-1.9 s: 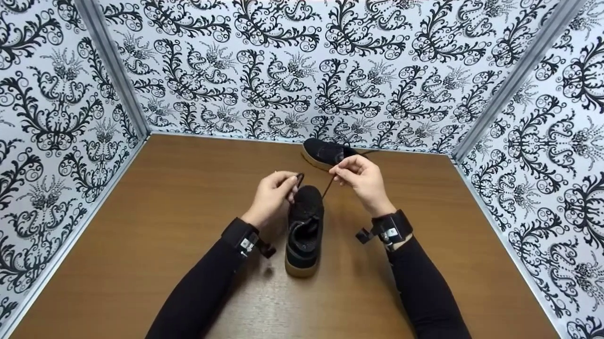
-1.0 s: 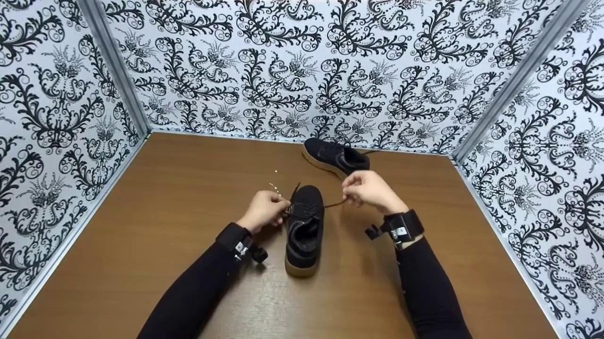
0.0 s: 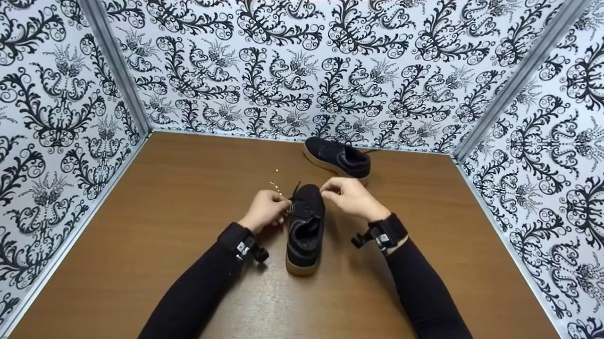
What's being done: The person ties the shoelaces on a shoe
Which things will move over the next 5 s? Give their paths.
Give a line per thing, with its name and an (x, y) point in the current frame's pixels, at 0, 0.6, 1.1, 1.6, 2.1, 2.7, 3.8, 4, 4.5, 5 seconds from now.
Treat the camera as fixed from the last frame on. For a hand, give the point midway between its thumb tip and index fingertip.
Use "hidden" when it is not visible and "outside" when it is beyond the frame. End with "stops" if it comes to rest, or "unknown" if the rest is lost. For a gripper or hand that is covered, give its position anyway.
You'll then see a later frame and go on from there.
left hand: (292, 209) (292, 205) (292, 202) (291, 202) (290, 204) (281, 200) (281, 205) (282, 205) (282, 206) (282, 211)
right hand: (322, 195) (308, 214) (302, 218) (302, 221) (303, 220) (303, 219) (307, 215) stops

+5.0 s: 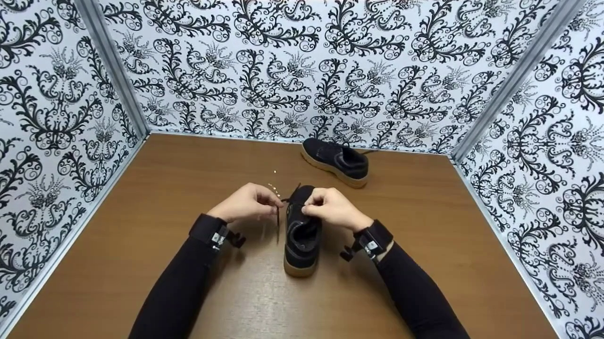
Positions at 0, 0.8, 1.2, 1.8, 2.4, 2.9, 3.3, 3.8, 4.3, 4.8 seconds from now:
black shoelace: (293, 205) (293, 204) (294, 208) (299, 215) (303, 217) (301, 217) (301, 217) (305, 219) stops
left hand: (280, 212) (276, 210) (280, 212) (292, 227) (302, 229) (287, 221) (292, 231) (301, 235) (296, 226) (301, 233)

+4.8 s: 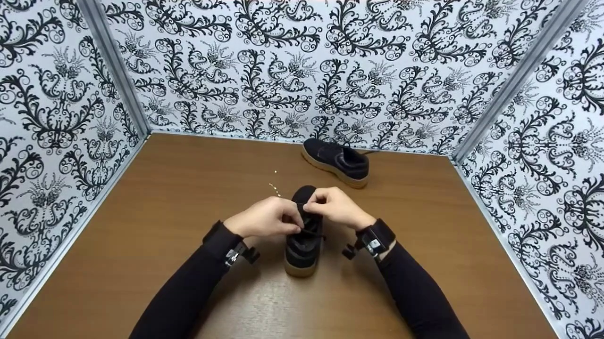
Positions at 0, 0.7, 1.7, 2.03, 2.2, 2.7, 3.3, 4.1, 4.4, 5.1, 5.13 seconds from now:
left hand: (302, 232) (295, 224) (299, 216) (301, 214) (303, 213) (307, 214) (304, 219) stops
right hand: (307, 212) (307, 211) (312, 205) (314, 213) (312, 225) (310, 235) (320, 225) (331, 228) stops

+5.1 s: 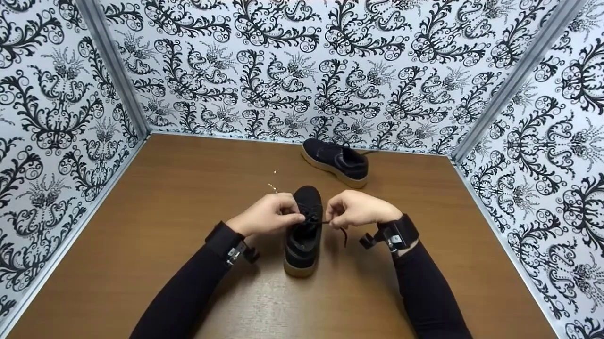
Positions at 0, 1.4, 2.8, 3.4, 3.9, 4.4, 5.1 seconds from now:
right hand: (334, 226) (327, 215) (317, 209) (314, 211) (315, 215) stops

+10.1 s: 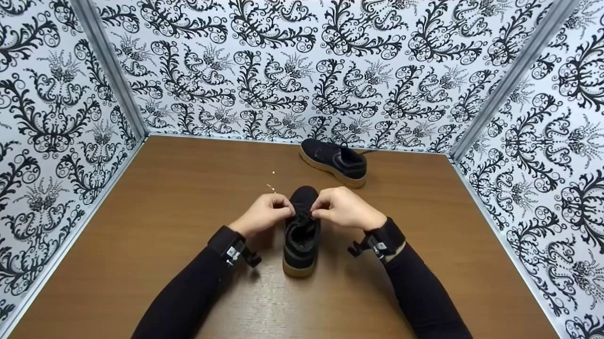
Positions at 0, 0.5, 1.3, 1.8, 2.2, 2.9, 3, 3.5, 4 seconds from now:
right hand: (314, 217) (313, 215) (304, 228) (305, 231) (317, 224) (329, 216) (331, 216) (326, 217) (324, 216)

